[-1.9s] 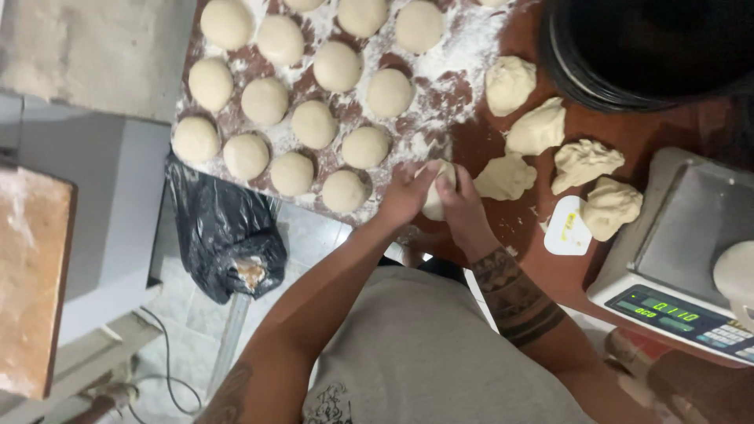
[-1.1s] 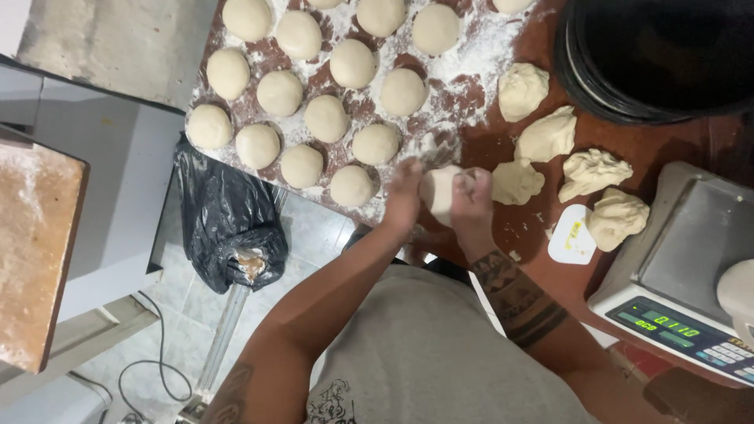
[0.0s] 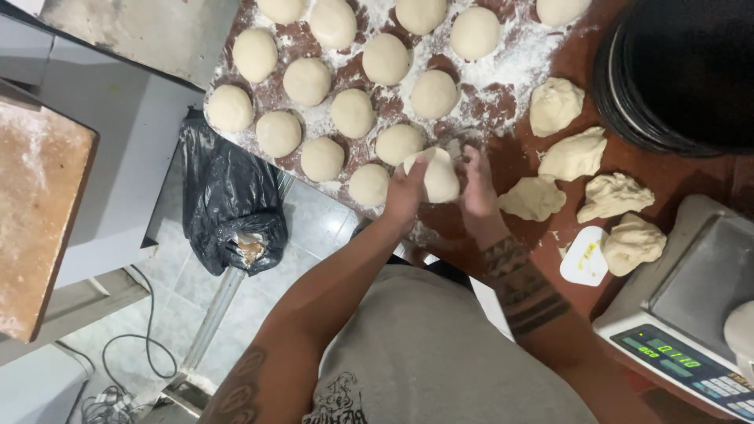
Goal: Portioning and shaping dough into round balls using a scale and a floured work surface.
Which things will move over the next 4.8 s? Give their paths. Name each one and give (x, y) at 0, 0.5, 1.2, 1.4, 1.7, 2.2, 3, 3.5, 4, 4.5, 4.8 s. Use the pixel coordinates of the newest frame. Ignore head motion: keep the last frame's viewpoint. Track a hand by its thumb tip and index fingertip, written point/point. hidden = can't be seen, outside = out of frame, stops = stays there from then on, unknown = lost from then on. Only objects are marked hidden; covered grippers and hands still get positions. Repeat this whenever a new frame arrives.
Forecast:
pale dough portion: (435, 175) (450, 206) (451, 219) (439, 210) (454, 199) (452, 195) (446, 199) (433, 204) (434, 204) (434, 214) (442, 229)
left hand: (426, 156)/(421, 164) (441, 183)/(436, 179) (432, 184)/(432, 177) (436, 183)/(438, 188) (445, 176)/(441, 172) (454, 175)/(457, 178) (438, 169)/(453, 175) (432, 166)/(438, 175) (429, 179)/(440, 180) (422, 172)/(439, 178) (434, 179)/(442, 176)
right hand: (468, 149)/(460, 144) (444, 205)/(449, 201) (437, 214)/(454, 197) (438, 198)/(441, 192) (481, 179)/(462, 176) (466, 173)/(459, 166) (449, 202)/(451, 188) (435, 205)/(432, 203) (445, 196)/(449, 193) (431, 200)/(439, 198) (445, 206)/(453, 210)

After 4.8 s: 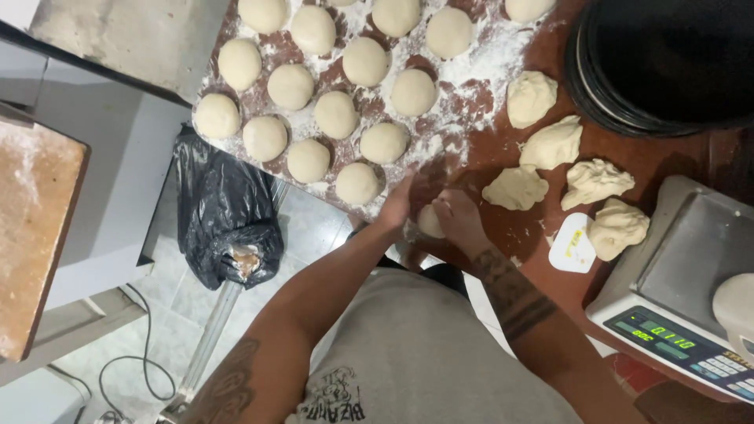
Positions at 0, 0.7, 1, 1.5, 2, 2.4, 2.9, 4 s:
pale dough portion: (434, 220) (425, 201) (424, 220) (426, 219) (422, 210) (425, 211) (428, 203) (430, 213)
left hand: (421, 166)/(430, 165) (403, 172)/(431, 170) (409, 177)/(429, 178) (406, 170)/(427, 177) (408, 169)/(429, 166) (410, 166)/(431, 167) (428, 159)/(432, 160) (425, 171)/(438, 174)
right hand: (435, 197)/(443, 201) (416, 200)/(429, 181) (421, 203)/(435, 205) (419, 202)/(434, 207) (425, 200)/(435, 197) (427, 195)/(436, 203) (427, 192)/(435, 194) (421, 196)/(438, 201)

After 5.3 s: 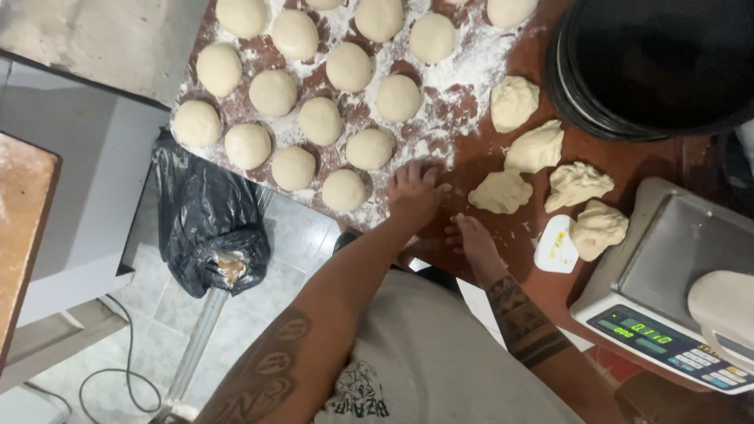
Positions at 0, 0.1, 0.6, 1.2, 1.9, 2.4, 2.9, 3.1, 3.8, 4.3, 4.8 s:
pale dough portion: (417, 197) (419, 201) (396, 204) (478, 60) (484, 63) stops
pale dough portion: (514, 102) (514, 102) (514, 102) (514, 102) (506, 101) (462, 151) (431, 197) (437, 208) (456, 218) (384, 199) (396, 218)
left hand: (447, 187)/(432, 167) (435, 177)/(422, 165) (304, 222)/(306, 217) (280, 281)/(287, 285) (285, 278)/(293, 276) (323, 231)/(325, 227) (415, 167)/(424, 177) (432, 175)/(435, 180) (368, 184)/(382, 190) (320, 221)/(334, 228) (381, 195)/(375, 191)
right hand: (454, 209)/(449, 215) (451, 210)/(450, 212) (386, 207)/(405, 190) (486, 48)/(498, 56) (499, 105)/(497, 90) (495, 145)/(492, 127) (423, 202)/(434, 170) (474, 191)/(453, 188) (435, 227)/(460, 220) (381, 222)/(390, 209) (406, 208)/(406, 181)

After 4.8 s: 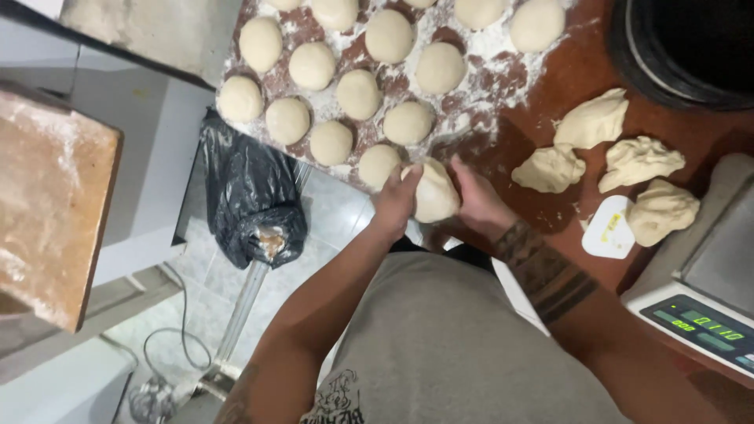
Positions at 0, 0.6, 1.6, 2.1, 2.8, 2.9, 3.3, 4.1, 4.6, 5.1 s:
pale dough portion: (432, 191) (449, 198) (472, 130) (471, 171) (483, 171) (460, 205) (458, 183) (454, 182) (468, 208) (467, 175)
left hand: (418, 164)/(411, 162) (460, 165)/(451, 165) (397, 180)/(401, 182) (463, 145)/(459, 151) (464, 158)/(458, 166) (446, 170)/(438, 170) (448, 156)/(439, 156) (446, 154)/(446, 167) (458, 153)/(449, 154) (448, 139)/(450, 146)
right hand: (444, 178)/(444, 152) (467, 179)/(463, 164) (469, 115)/(469, 110) (494, 162)/(480, 157) (486, 168)/(490, 155) (458, 204)/(474, 197) (469, 181)/(480, 156) (466, 172)/(476, 157) (460, 185)/(465, 183) (452, 178)/(465, 172)

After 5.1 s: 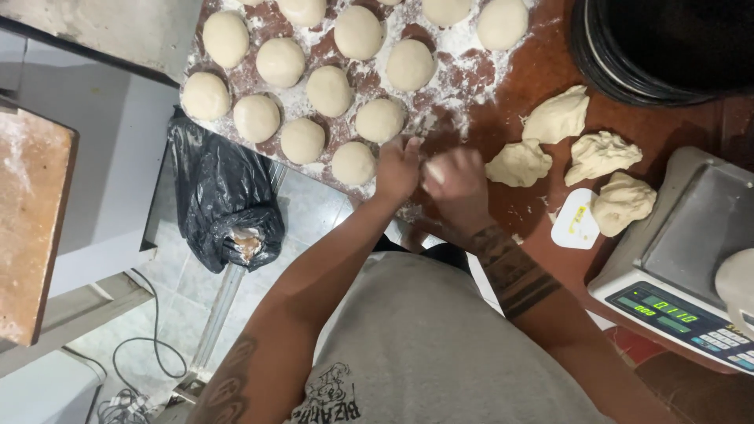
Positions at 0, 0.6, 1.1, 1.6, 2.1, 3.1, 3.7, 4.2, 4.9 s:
pale dough portion: (438, 173) (441, 170) (424, 184) (418, 198) (423, 196) (420, 199) (424, 203) (420, 209) (421, 201)
left hand: (418, 137)/(421, 144) (432, 145)/(430, 149) (409, 158)/(433, 164) (417, 178)/(416, 161) (411, 154)/(416, 158) (384, 157)/(422, 151) (405, 166)/(427, 166) (386, 154)/(417, 160) (404, 163)/(433, 167)
right hand: (423, 176)/(436, 170) (438, 158)/(441, 150) (421, 178)/(421, 164) (419, 201)/(431, 186) (430, 191)/(439, 191) (420, 182)/(428, 174) (419, 189)/(435, 194) (407, 187)/(421, 189) (410, 193)/(431, 179)

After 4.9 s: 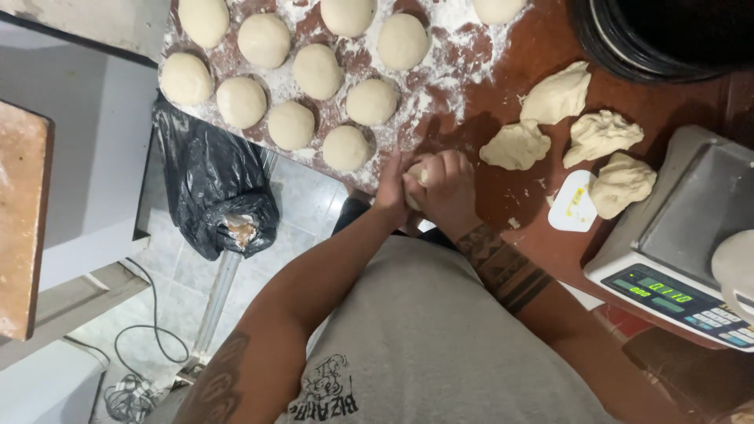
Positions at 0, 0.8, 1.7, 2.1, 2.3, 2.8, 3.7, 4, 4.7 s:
pale dough portion: (417, 185) (428, 198) (415, 174) (412, 177) (415, 190) (452, 138) (464, 57) stops
oblong dough lump: (556, 94) (556, 94) (556, 94) (556, 94) (556, 94) (556, 94) (555, 93) (554, 93) (466, 107)
left hand: (398, 145)/(429, 149) (409, 135)/(432, 142) (417, 156)/(406, 152) (425, 178)/(395, 160) (430, 199)/(409, 173) (395, 155)/(385, 147) (338, 175)/(340, 175) (345, 184)/(344, 185) (345, 195)/(343, 197)
right hand: (405, 177)/(427, 161) (416, 178)/(433, 187) (431, 178)/(428, 166) (460, 187)/(458, 188) (449, 190)/(452, 189) (452, 124)/(464, 119) (509, 71)/(542, 52) (549, 96)/(571, 81) (468, 108)/(470, 97)

